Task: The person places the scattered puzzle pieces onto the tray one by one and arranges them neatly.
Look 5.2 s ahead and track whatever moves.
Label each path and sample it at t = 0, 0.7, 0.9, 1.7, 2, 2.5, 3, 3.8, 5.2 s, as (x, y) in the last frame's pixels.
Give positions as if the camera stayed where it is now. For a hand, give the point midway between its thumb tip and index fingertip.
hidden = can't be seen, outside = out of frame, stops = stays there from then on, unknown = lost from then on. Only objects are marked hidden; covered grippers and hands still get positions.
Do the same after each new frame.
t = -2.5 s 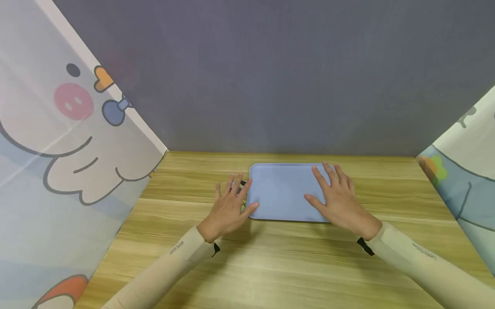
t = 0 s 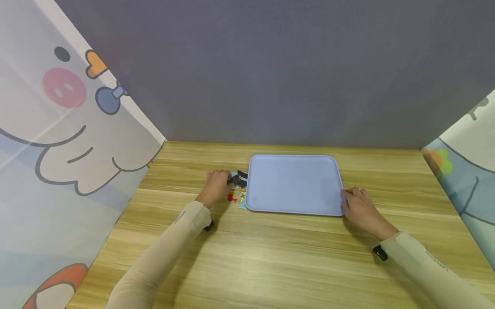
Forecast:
light blue triangular puzzle piece: hidden (247, 170) (248, 170) hidden hidden (258, 171) stops
left hand: (231, 185) (245, 175) (247, 175) (257, 172) (261, 173) (251, 170) (234, 184) (235, 182) (233, 180)

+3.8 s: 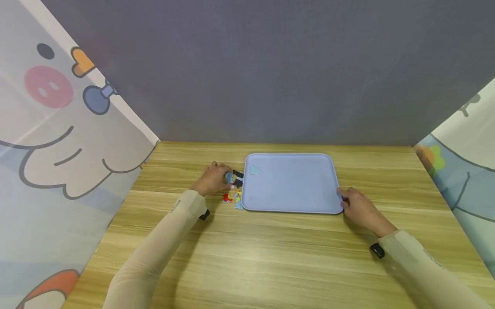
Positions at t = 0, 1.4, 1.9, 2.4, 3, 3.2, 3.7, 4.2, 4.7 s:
light blue puzzle piece with red spot: (230, 178) (227, 177) (239, 172) (250, 170) (262, 167) (266, 168) stops
left hand: (230, 182) (228, 180) (240, 176) (250, 174) (263, 170) (265, 171) (266, 175) (265, 173) (244, 170)

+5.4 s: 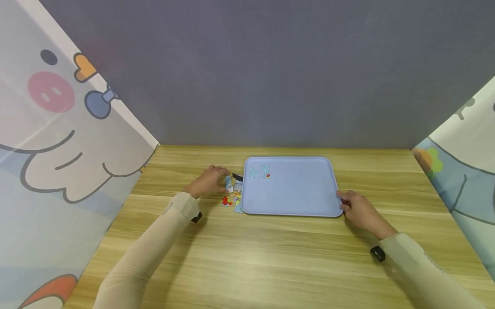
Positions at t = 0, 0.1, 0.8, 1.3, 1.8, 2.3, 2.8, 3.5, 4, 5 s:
blue and white puzzle piece: (230, 185) (230, 184) (227, 181) (234, 178) (243, 175) (255, 173) (267, 172) (278, 174) stops
left hand: (227, 186) (228, 186) (225, 184) (230, 182) (240, 179) (252, 177) (264, 175) (276, 178) (276, 177) (261, 172)

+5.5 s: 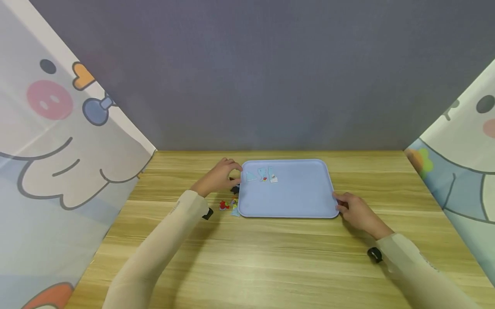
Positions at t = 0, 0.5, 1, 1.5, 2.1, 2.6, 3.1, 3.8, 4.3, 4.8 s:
red and yellow puzzle piece: (224, 205) (224, 205) (224, 205) (224, 205) (225, 204) (233, 197) (242, 189) (263, 179) (272, 178) (281, 175)
left hand: (240, 178) (233, 188) (223, 210) (224, 210) (225, 208) (232, 201) (241, 194) (263, 183) (272, 182) (280, 178)

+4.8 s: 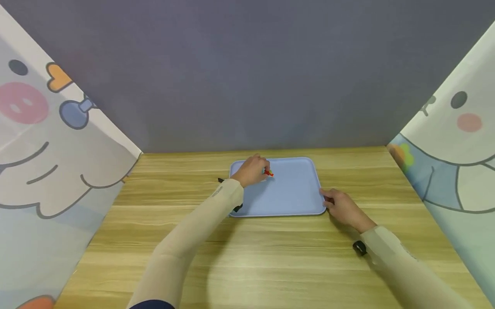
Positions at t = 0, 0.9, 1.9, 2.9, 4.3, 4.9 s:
yellow and blue patterned puzzle piece: (224, 208) (224, 208) (224, 208) (223, 207) (244, 183) (259, 175)
left hand: (268, 177) (267, 176) (223, 194) (222, 212) (242, 188) (258, 178)

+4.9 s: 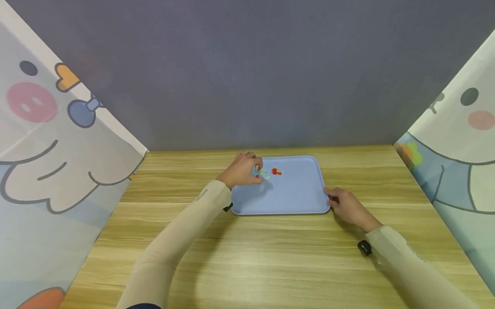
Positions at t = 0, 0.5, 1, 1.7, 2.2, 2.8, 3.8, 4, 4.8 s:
yellow and blue patterned puzzle piece: (261, 173) (279, 172) (288, 172) stops
left hand: (261, 177) (279, 176) (289, 175) (287, 171) (267, 169) (232, 176) (223, 185) (221, 183) (218, 187)

